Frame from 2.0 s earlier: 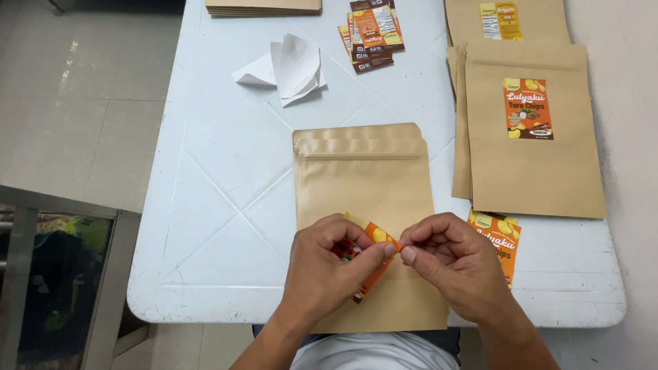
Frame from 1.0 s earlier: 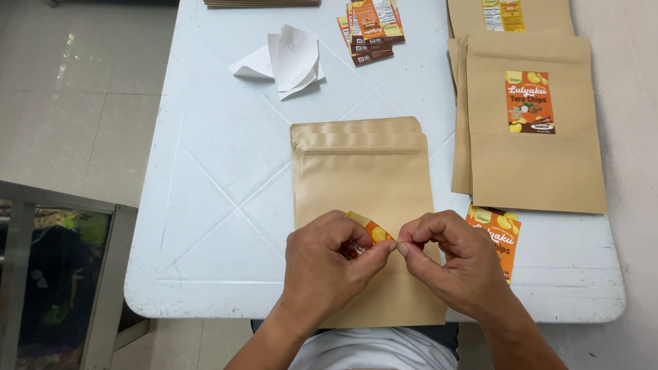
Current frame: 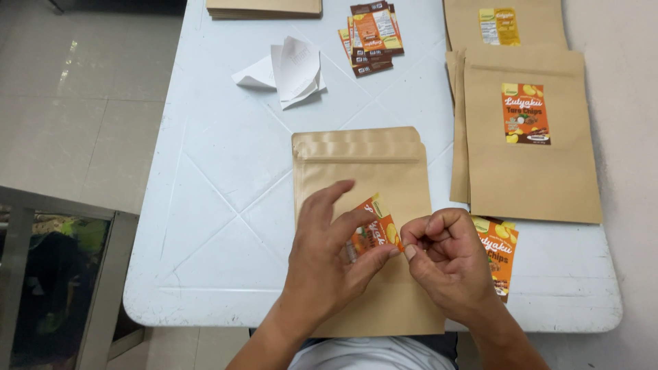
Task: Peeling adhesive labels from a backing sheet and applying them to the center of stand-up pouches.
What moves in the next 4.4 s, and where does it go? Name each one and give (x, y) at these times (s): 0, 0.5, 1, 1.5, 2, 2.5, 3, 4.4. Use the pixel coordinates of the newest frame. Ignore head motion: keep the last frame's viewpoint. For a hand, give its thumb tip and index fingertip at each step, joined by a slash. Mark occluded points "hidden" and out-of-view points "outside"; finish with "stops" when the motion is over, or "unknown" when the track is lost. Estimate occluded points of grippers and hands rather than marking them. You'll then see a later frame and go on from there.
orange taro chips label: (370, 232) (379, 220) (377, 222) (384, 255) (372, 237) (374, 220) (369, 207) (365, 207)
left hand: (392, 247)/(372, 228) (390, 253)/(392, 249) (386, 253)/(388, 255) (379, 258)/(376, 266) (375, 247)/(378, 244) (369, 218)/(354, 166) (358, 217)/(346, 207) (359, 230)/(354, 207)
right hand: (410, 249)/(432, 237) (408, 250)/(430, 241) (401, 250)/(420, 253) (410, 245)/(429, 236) (379, 278)/(364, 260) (388, 231)/(383, 233) (378, 219)/(393, 220) (378, 223)/(394, 221)

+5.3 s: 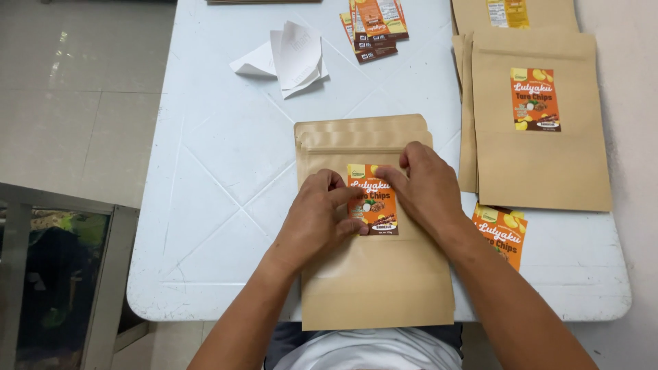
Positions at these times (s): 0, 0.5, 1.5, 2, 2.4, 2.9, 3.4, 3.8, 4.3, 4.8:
orange taro chips label: (372, 199) (376, 181) (371, 197) (371, 201) (371, 189) (552, 71) (545, 95) stops
kraft paper pouch: (373, 227) (373, 227) (373, 227) (374, 230) (390, 214) (555, 99) (550, 118) (543, 117) stops
white backing sheet: hidden (375, 188) (283, 228) (275, 206) (258, 201) (285, 116) (298, 50) stops
orange taro chips label: (498, 243) (498, 243) (498, 243) (498, 243) (498, 243) (498, 243) (498, 243) (498, 243) (506, 251) (438, 261)
left hand: (364, 221)/(361, 189) (367, 182)/(332, 144) (262, 238)/(259, 227) (252, 221)/(248, 210) (237, 220)/(232, 207) (258, 153)/(258, 140) (299, 85)/(270, 68) (311, 201)/(306, 177) (371, 249)/(377, 228) (455, 257)/(445, 254)
right hand: (383, 162)/(404, 163) (380, 164)/(375, 167) (354, 236)/(362, 198) (363, 341)/(368, 279) (504, 273)/(478, 246) (618, 184)/(595, 160) (563, 201)/(557, 179) (510, 244)/(536, 213) (521, 244)/(534, 224) (463, 244)/(473, 226)

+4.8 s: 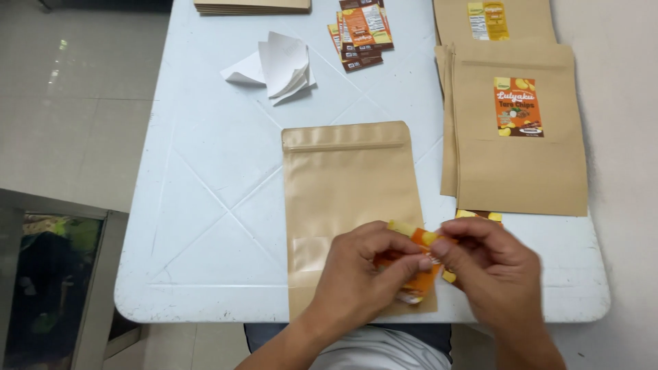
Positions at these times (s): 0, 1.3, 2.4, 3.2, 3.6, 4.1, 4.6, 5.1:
orange taro chips label: (413, 263) (368, 243) (368, 240) (365, 216) (369, 213) (371, 216) (365, 214) (373, 226)
left hand: (427, 259)/(418, 256) (394, 246)/(361, 252) (389, 239)/(363, 249) (386, 245)/(385, 241) (380, 244)/(380, 240) (381, 243)/(375, 248) (383, 245)/(381, 251) (382, 254)/(383, 257)
right hand: (439, 247)/(448, 229) (408, 254)/(427, 247) (405, 249)/(419, 245) (407, 241)/(437, 231) (401, 243)/(429, 239) (396, 249)/(421, 244) (400, 250)/(426, 243) (409, 248)/(432, 235)

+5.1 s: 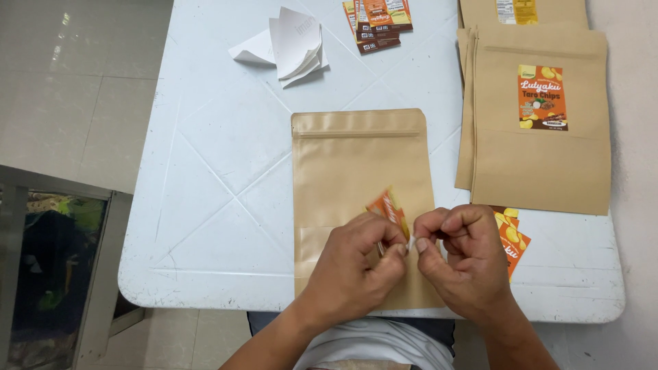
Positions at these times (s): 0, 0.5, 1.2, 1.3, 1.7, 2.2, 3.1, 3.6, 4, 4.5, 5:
orange taro chips label: (388, 219) (384, 240) (370, 189) (368, 185) stops
white backing sheet: (409, 244) (387, 226) (341, 176) (339, 173) hidden hidden hidden hidden (342, 181) (304, 306) (341, 270)
left hand: (398, 249)/(398, 252) (378, 236)/(381, 241) (358, 190)/(339, 119) (356, 186)/(340, 122) (361, 203)/(345, 159) (364, 214)/(350, 171) (366, 214)/(350, 170) (364, 217)/(349, 174) (335, 171)/(333, 152) (272, 287)/(278, 277) (308, 244)/(309, 233)
right hand: (424, 244)/(450, 231) (393, 287)/(369, 238) (377, 202)/(387, 211) (377, 202)/(388, 205) (376, 200)/(396, 195) (378, 199)/(398, 195) (381, 196)/(400, 186) (377, 141)/(398, 144) (368, 160)/(365, 155) (338, 204)/(347, 162) (381, 261)/(368, 239)

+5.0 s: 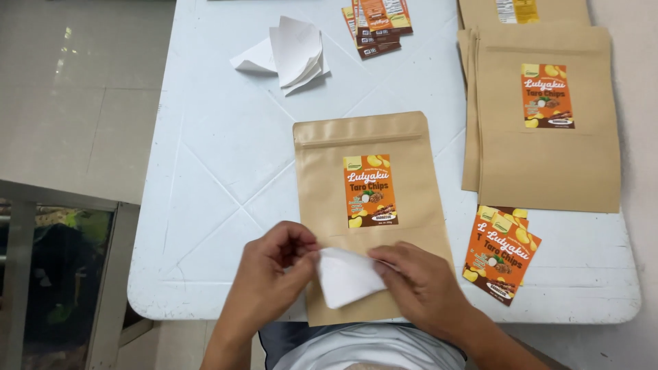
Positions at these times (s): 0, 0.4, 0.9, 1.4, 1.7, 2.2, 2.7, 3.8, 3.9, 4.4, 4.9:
orange taro chips label: (370, 191) (370, 191) (370, 191) (370, 191) (370, 191) (370, 191) (363, 190) (432, 146) (525, 84) (556, 98) (548, 102)
kraft paper pouch: (371, 215) (370, 214) (373, 214) (371, 212) (371, 214) (368, 214) (369, 215) (458, 176) (546, 117) (559, 123) (549, 123)
white backing sheet: (347, 276) (481, 111) (389, 54) (296, 52) stops
kraft paper pouch: hidden hidden hidden hidden hidden hidden hidden (366, 224) (369, 218) (369, 217) (374, 213)
left hand: (314, 253)/(314, 242) (395, 295)/(366, 225) (380, 291)/(386, 261) (369, 301)/(382, 267) (389, 323)/(382, 271) (393, 322)/(380, 273) (395, 322)/(378, 269) (337, 269)/(325, 238) (325, 261)/(316, 233) (330, 257)/(323, 230) (333, 247)/(322, 217)
right hand: (387, 268)/(374, 246) (482, 113)/(490, 110) (387, 60)/(395, 50) (399, 137)/(395, 126) (462, 233)/(459, 220) (458, 266)/(459, 231) (473, 260)/(457, 234) (569, 242)/(589, 209) (645, 217)/outside (618, 191)/(625, 204) (503, 267)/(534, 235)

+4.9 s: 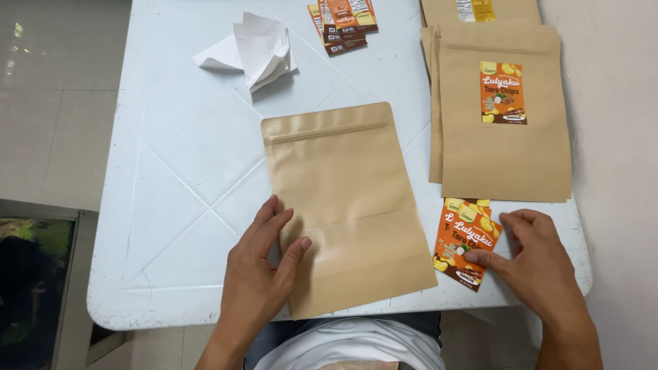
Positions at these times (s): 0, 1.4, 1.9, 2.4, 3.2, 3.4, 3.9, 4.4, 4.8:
orange taro chips label: (470, 245) (388, 268) (328, 261) (325, 264) (325, 258) stops
left hand: (304, 243)/(292, 214) (278, 245)/(267, 199) (351, 254)/(353, 254) (368, 251)/(340, 259) (366, 249)/(338, 258) (366, 247)/(336, 257) (365, 243)/(335, 257) stops
right hand: (470, 254)/(497, 223) (443, 246)/(442, 256) (373, 250)/(372, 243) (385, 255)/(395, 246) (382, 254)/(400, 249) (380, 254)/(399, 251) (377, 250)/(395, 251) (379, 248)/(394, 251) (381, 248)/(397, 244)

